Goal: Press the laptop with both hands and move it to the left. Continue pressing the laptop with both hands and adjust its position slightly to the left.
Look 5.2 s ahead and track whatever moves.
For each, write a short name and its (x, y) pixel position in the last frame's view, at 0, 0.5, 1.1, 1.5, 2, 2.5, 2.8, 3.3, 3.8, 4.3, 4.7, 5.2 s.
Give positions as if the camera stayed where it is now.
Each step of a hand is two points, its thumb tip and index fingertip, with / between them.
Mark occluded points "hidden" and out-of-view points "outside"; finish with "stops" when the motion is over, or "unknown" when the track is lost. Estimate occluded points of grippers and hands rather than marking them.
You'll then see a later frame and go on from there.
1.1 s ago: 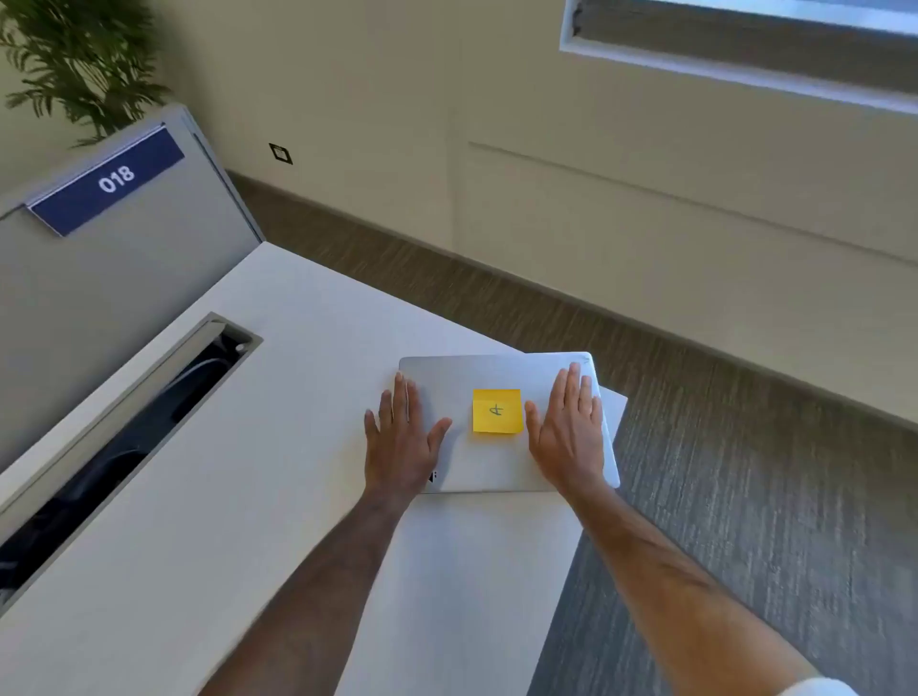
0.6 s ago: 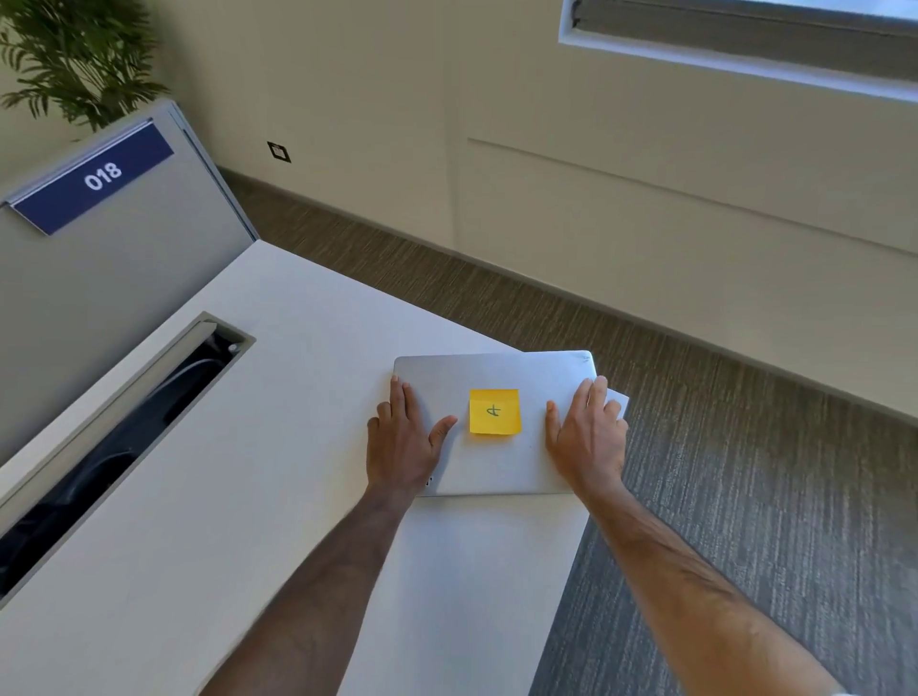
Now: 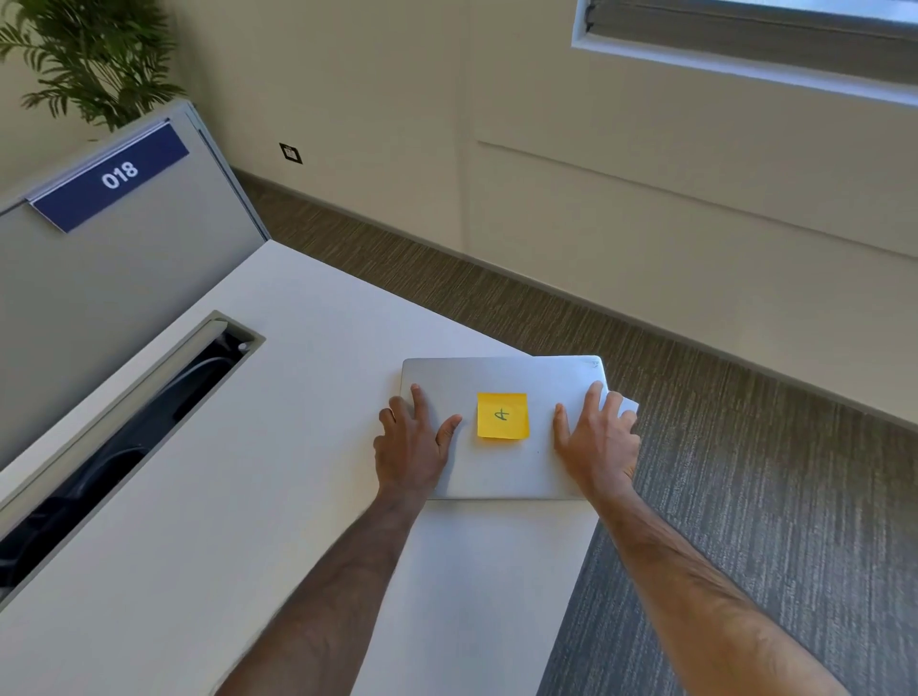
silver laptop with yellow sticky note: (508, 426) (508, 426) (495, 436) (457, 451) (365, 500) (225, 590) (144, 652) outside outside stops
left hand: (454, 419)/(409, 396) (453, 411)/(415, 399) (439, 415)/(397, 397) (396, 434)/(353, 416) (294, 496)/(251, 485) (123, 612)/(71, 599) (21, 691)/outside outside outside outside outside outside
right hand: (561, 412)/(602, 396) (560, 410)/(600, 396) (554, 420)/(589, 405) (518, 430)/(553, 412) (427, 464)/(463, 438) (297, 530)/(337, 490) (224, 575)/(268, 528) (110, 686)/(165, 621) outside/(136, 667) stops

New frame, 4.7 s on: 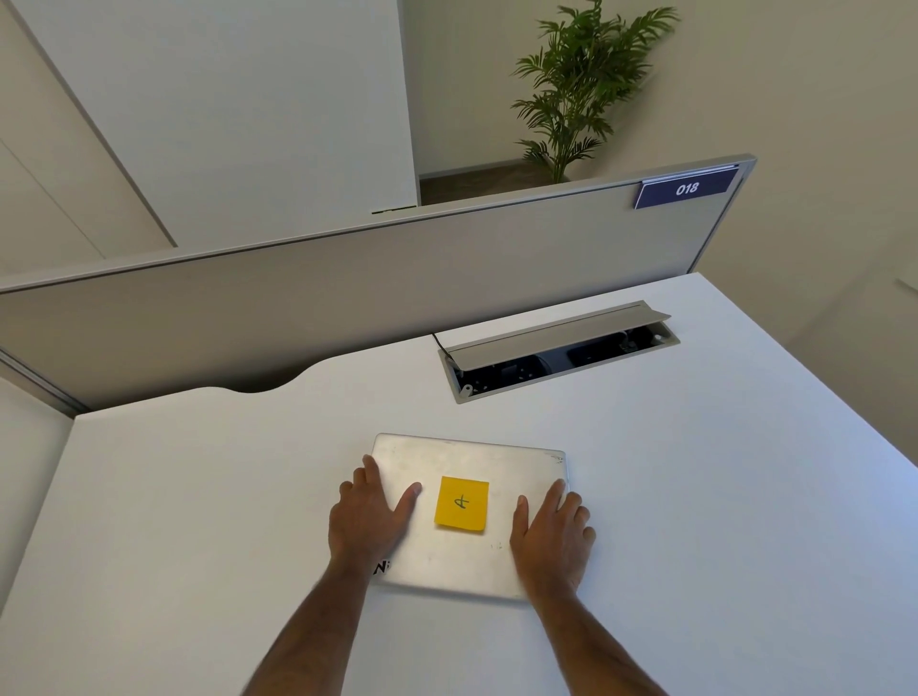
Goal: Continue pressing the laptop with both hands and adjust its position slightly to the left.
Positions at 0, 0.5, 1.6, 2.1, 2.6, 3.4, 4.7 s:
silver laptop with yellow sticky note: (465, 514) (467, 513) (466, 514) (465, 515) (453, 511) (437, 533) (439, 541)
left hand: (415, 484)/(364, 461) (421, 487)/(367, 461) (435, 493)/(370, 482) (435, 489)/(370, 491) (421, 485)/(355, 494) (400, 521)/(330, 549) (400, 529)/(334, 561)
right hand: (523, 506)/(559, 499) (525, 505)/(560, 498) (520, 500)/(572, 491) (521, 502)/(571, 490) (511, 488)/(557, 466) (488, 492)/(526, 456) (489, 501)/(525, 470)

